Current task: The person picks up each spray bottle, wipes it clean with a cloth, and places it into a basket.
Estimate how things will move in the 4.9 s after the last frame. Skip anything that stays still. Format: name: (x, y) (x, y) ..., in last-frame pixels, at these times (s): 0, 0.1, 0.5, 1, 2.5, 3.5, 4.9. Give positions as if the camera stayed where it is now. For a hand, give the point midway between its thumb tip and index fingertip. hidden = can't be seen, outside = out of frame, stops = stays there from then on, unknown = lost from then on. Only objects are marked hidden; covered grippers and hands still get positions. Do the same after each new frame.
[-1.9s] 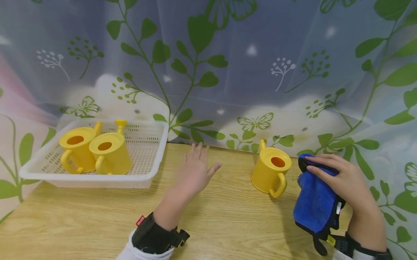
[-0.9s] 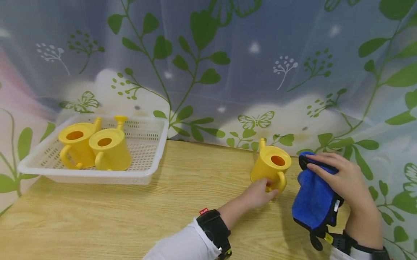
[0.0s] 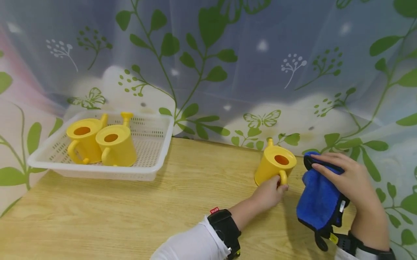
yellow watering can: (275, 167) (274, 166) (272, 167) (258, 158) (240, 149) (253, 167) (249, 170)
blue cloth with black trim: (321, 196) (321, 196) (320, 197) (309, 193) (266, 200) (274, 192) (272, 194)
left hand: (282, 183) (281, 179) (276, 170) (254, 152) (231, 147) (250, 164) (234, 160)
right hand: (308, 160) (308, 160) (308, 159) (296, 158) (248, 175) (264, 161) (261, 162)

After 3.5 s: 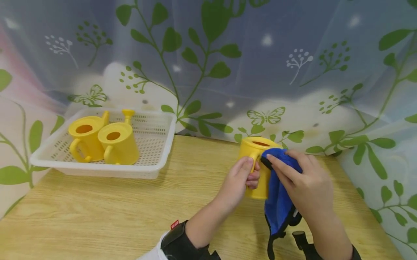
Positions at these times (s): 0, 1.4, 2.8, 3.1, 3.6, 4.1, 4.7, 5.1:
yellow watering can: (259, 166) (254, 169) (243, 157) (254, 167) (257, 172) (245, 158) (245, 158) (257, 168)
blue cloth with black trim: (280, 191) (278, 193) (276, 204) (279, 191) (287, 187) (277, 199) (279, 201) (284, 192)
left hand: (254, 162) (238, 158) (221, 146) (232, 152) (236, 155) (219, 145) (218, 145) (230, 151)
right hand: (269, 159) (266, 161) (254, 174) (267, 161) (277, 155) (259, 171) (262, 172) (277, 156)

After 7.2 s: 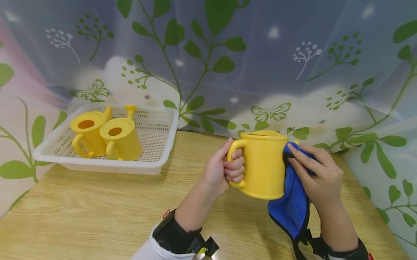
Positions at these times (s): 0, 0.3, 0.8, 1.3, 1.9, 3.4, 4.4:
yellow watering can: (263, 165) (265, 168) (264, 168) (249, 150) (250, 150) (254, 155) (263, 164)
blue cloth with black trim: (292, 194) (294, 191) (295, 191) (287, 201) (291, 202) (288, 200) (295, 190)
left hand: (230, 147) (234, 150) (232, 149) (213, 139) (212, 139) (217, 142) (230, 150)
right hand: (285, 152) (293, 146) (289, 150) (273, 161) (275, 164) (279, 158) (286, 150)

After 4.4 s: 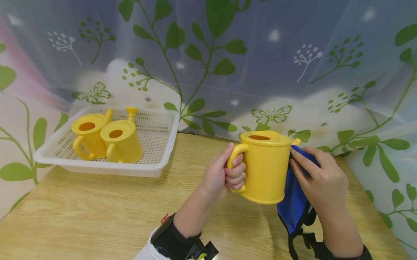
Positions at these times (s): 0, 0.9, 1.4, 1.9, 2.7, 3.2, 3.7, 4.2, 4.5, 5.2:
yellow watering can: (264, 167) (263, 166) (254, 157) (264, 168) (256, 160) (247, 152) (245, 149) (242, 157) (241, 156) (251, 170)
blue cloth with black trim: (296, 194) (293, 193) (286, 200) (292, 194) (283, 201) (293, 207) (308, 201) (311, 200) (310, 199) (292, 211)
left hand: (230, 152) (227, 151) (218, 146) (235, 157) (225, 150) (219, 146) (240, 165) (248, 178) (248, 179) (255, 192)
right hand: (287, 153) (287, 151) (277, 159) (289, 150) (275, 158) (274, 165) (292, 159) (298, 157) (295, 157) (267, 179)

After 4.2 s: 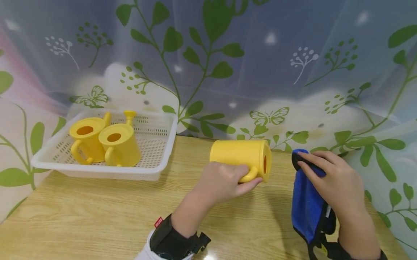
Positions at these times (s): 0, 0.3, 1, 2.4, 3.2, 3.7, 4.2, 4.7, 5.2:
yellow watering can: (240, 159) (239, 158) (250, 172) (263, 197) (251, 176) (255, 183) (262, 190) (261, 186) (255, 178)
blue cloth with black trim: (309, 201) (309, 200) (291, 212) (281, 197) (311, 207) (299, 196) (282, 183) (287, 185) (309, 198)
left hand: (247, 179) (247, 181) (254, 193) (262, 205) (256, 195) (260, 200) (264, 208) (261, 204) (257, 199)
right hand: (296, 158) (293, 157) (266, 180) (239, 171) (267, 181) (256, 172) (239, 164) (244, 167) (267, 174)

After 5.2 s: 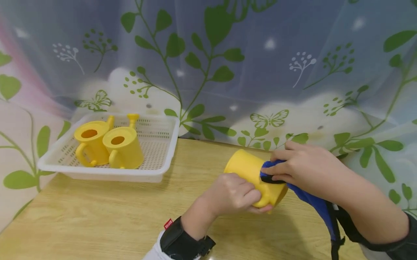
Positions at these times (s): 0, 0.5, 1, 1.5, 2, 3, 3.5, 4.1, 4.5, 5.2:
yellow watering can: (256, 179) (259, 181) (264, 186) (258, 184) (255, 180) (262, 184) (266, 189) (259, 183) (258, 181) (265, 187)
blue cloth with black trim: (309, 198) (319, 201) (292, 178) (286, 175) (310, 190) (305, 181) (290, 173) (316, 191) (333, 198) (308, 183)
left hand: (258, 199) (260, 202) (262, 206) (258, 201) (255, 199) (263, 205) (265, 208) (258, 200) (257, 200) (263, 209)
right hand: (267, 175) (272, 174) (249, 162) (246, 160) (263, 168) (257, 161) (248, 157) (265, 166) (277, 168) (260, 161)

